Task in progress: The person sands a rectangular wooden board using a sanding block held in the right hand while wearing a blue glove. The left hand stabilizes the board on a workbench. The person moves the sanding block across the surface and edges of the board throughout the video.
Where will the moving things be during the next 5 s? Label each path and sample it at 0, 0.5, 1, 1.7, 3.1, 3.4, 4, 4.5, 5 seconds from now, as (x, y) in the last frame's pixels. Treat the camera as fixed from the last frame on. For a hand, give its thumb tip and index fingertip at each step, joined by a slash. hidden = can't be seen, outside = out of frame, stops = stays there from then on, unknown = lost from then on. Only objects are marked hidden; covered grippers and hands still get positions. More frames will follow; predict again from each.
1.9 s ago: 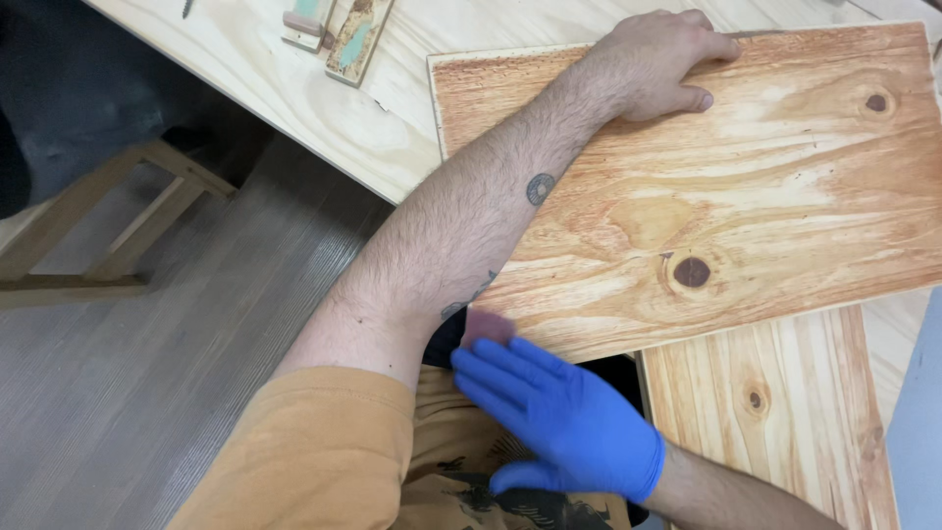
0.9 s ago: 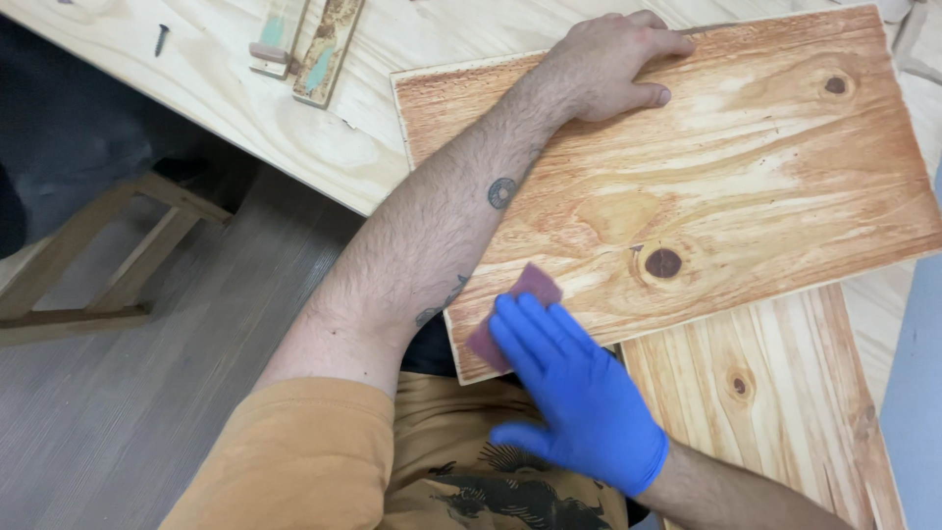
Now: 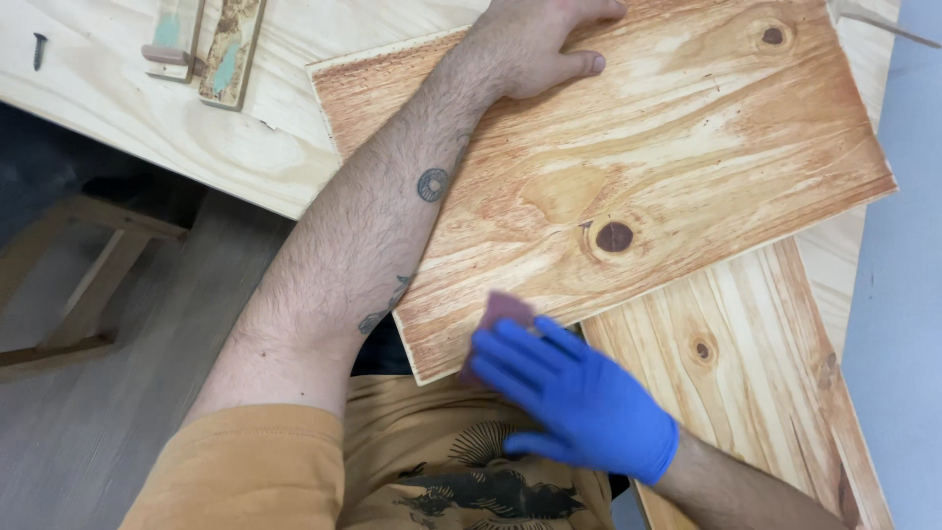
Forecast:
purple sandpaper piece: (496, 333) (615, 254) (643, 276) (747, 237) (800, 182) (829, 172) (856, 150) (715, 101) outside
rectangular pine board with large dark knot: (603, 162) (596, 167) (582, 165) (591, 162) (602, 149) (597, 149) (593, 148) (586, 149) (596, 148)
right hand: (498, 449)/(472, 362) (557, 349)/(602, 241) (592, 390)/(607, 267) (661, 309)/(740, 227) (738, 251)/(766, 161) (728, 234)/(802, 147) (772, 191)/(836, 140) (625, 182)/(684, 94) (625, 16)/outside

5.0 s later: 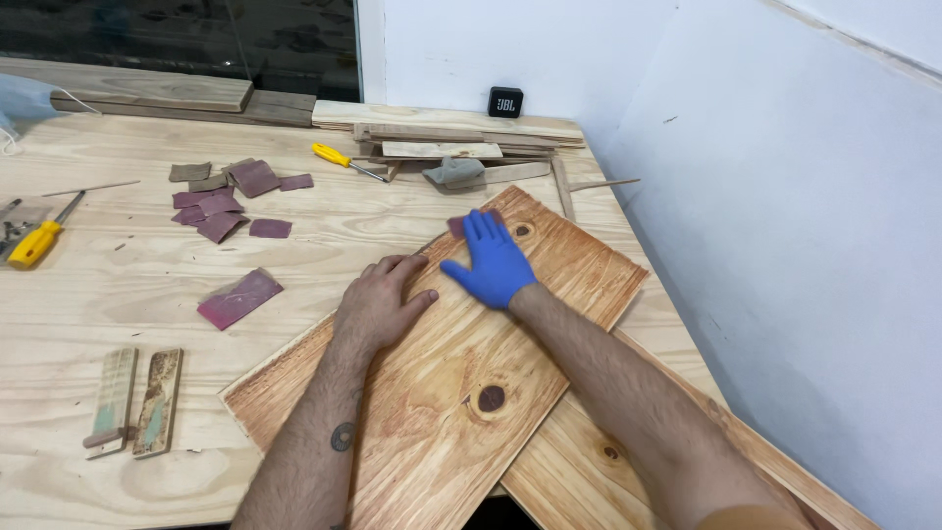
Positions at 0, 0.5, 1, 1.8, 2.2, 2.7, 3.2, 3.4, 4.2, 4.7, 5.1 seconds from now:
purple sandpaper piece: (474, 222) (524, 196) (516, 193) (523, 196) (559, 213) (560, 237) (616, 261) (589, 292) (577, 356) (627, 287) (492, 393)
left hand: (434, 294)/(427, 260) (447, 314)/(424, 255) (448, 323)/(423, 244) (445, 302)/(403, 270) (445, 303)/(403, 272) (445, 302)/(406, 272) (444, 304)/(405, 273) (443, 303)/(403, 272) (439, 302)/(400, 272) (436, 299)/(398, 271) (435, 294)/(399, 266)
right hand: (435, 267)/(463, 222) (484, 222)/(513, 192) (477, 220)/(505, 190) (479, 225)/(506, 200) (521, 243)/(548, 210) (513, 280)/(546, 236) (568, 303)/(601, 260) (556, 350)/(576, 292) (553, 464)/(549, 359) (603, 321)/(611, 280) (493, 495)/(472, 393)

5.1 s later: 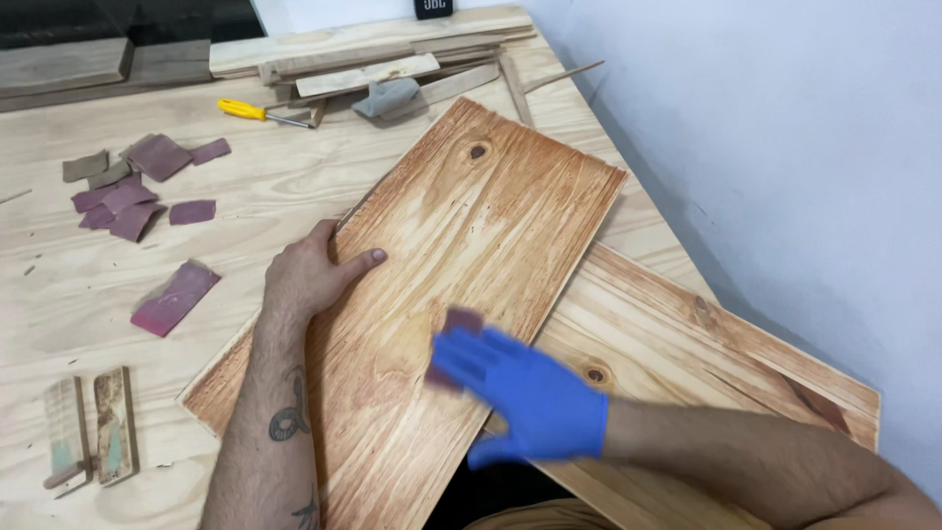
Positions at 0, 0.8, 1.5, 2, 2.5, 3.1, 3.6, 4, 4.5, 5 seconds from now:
purple sandpaper piece: (453, 349) (411, 267) (393, 175) (377, 406) (543, 257) (569, 267) (627, 187) (479, 425) (499, 296) (578, 235)
left hand: (381, 250)/(339, 225) (340, 231)/(328, 260) (316, 225)/(321, 257) (327, 224)/(329, 261) (335, 233)/(328, 258) (343, 233)/(331, 263) (341, 236)/(329, 264) stops
right hand: (467, 456)/(434, 352) (391, 363)/(394, 271) (364, 245)/(377, 175) outside/(364, 428) (513, 366)/(510, 256) (546, 369)/(542, 260) (595, 240)/(611, 180) (525, 512)/(461, 445) (510, 408)/(463, 311) (558, 326)/(561, 234)

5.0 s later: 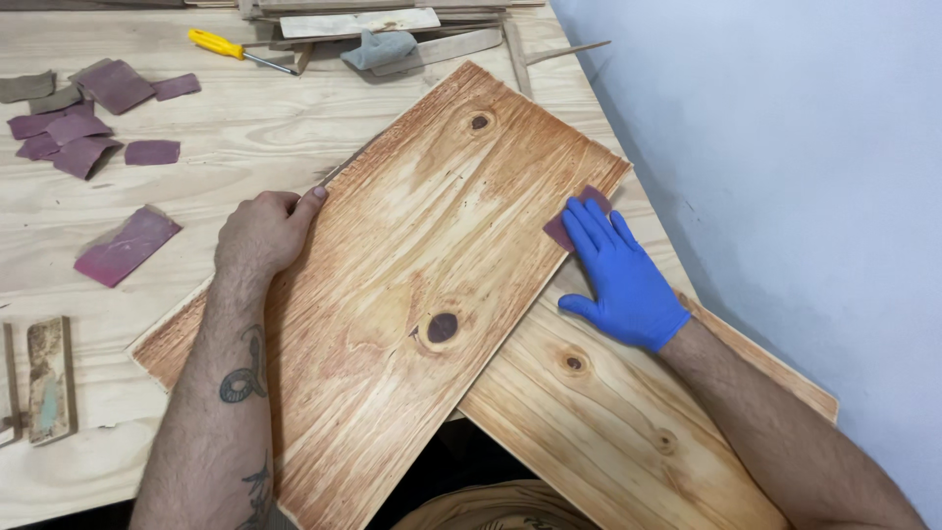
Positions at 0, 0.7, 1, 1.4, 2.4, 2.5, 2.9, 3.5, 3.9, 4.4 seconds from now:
purple sandpaper piece: (577, 219) (492, 262) (533, 286) (417, 211) (447, 210) (476, 189) (482, 278) (458, 246) (459, 191) (489, 113)
left hand: (320, 189)/(308, 219) (323, 187)/(309, 219) (322, 185)/(308, 217) (315, 184)/(303, 217) (299, 186)/(301, 216) (302, 186)/(302, 216) (306, 183)/(305, 215) (309, 191)/(306, 218) stops
right hand: (547, 311)/(558, 216) (495, 378)/(472, 267) (531, 407)/(514, 289) (402, 302)/(397, 213) (427, 298)/(430, 213) (442, 268)/(461, 188) (456, 398)/(455, 275) (431, 353)/(435, 248) (405, 290)/(435, 190) (435, 162)/(473, 109)

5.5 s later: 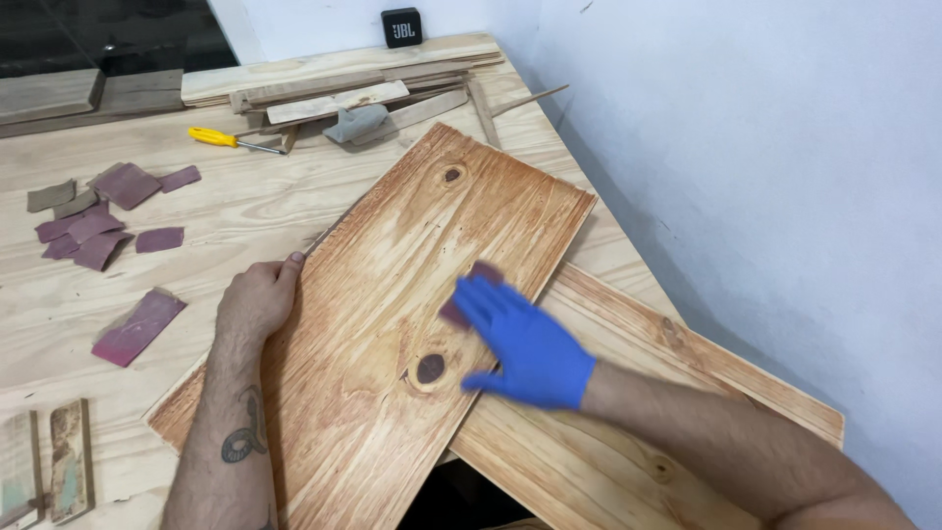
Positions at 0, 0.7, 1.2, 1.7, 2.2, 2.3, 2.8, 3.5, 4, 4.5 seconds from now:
purple sandpaper piece: (471, 294) (426, 403) (372, 486) (340, 459) (272, 372) (260, 405) (293, 512) (343, 443) (435, 350) (497, 274)
left hand: (295, 255)/(297, 275) (296, 252)/(290, 284) (293, 249)/(288, 281) (280, 257)/(289, 274) (266, 249)/(286, 279) (236, 239)/(273, 274) (264, 254)/(281, 270) (304, 269)/(278, 306) (303, 270)/(272, 310) (307, 273)/(294, 295)
right hand: (454, 397)/(451, 296) (450, 515)/(408, 412) outside/(359, 505) outside/(324, 478) (310, 492)/(260, 387) (309, 487)/(250, 416) outside outside/(331, 459) (449, 444)/(419, 353) (483, 356)/(480, 275)

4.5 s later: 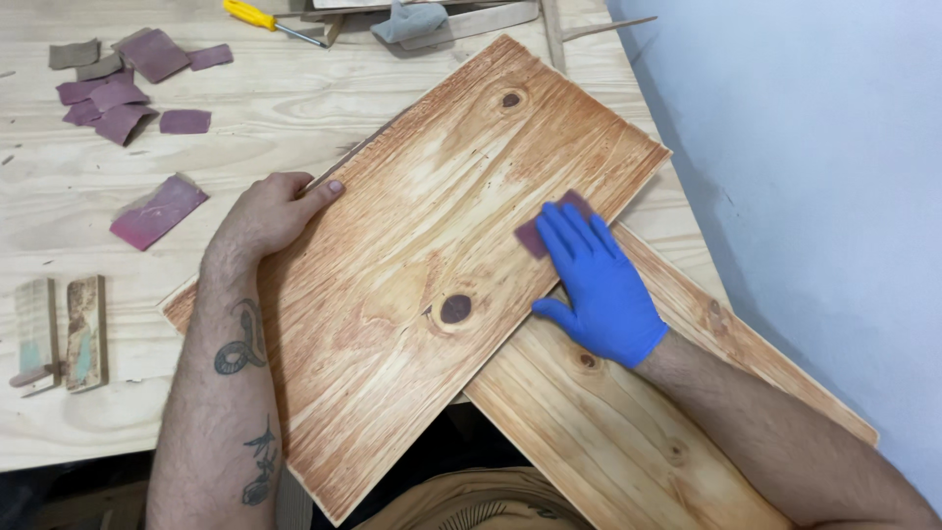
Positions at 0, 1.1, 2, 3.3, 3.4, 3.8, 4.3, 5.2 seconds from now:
purple sandpaper piece: (553, 224) (651, 153) (481, 222) (458, 80) (392, 162) (406, 121) (330, 411) (472, 221)
left hand: (345, 185)/(327, 207) (344, 183)/(322, 224) (342, 180)/(316, 224) (325, 171)/(327, 196) (324, 168)/(326, 196) stops
right hand: (522, 309)/(533, 221) (607, 198)/(640, 138) (441, 327)/(455, 214) (404, 148)/(443, 77) (359, 268)/(374, 161) (377, 203)/(389, 120) (402, 525)/(319, 429) (445, 331)/(455, 218)

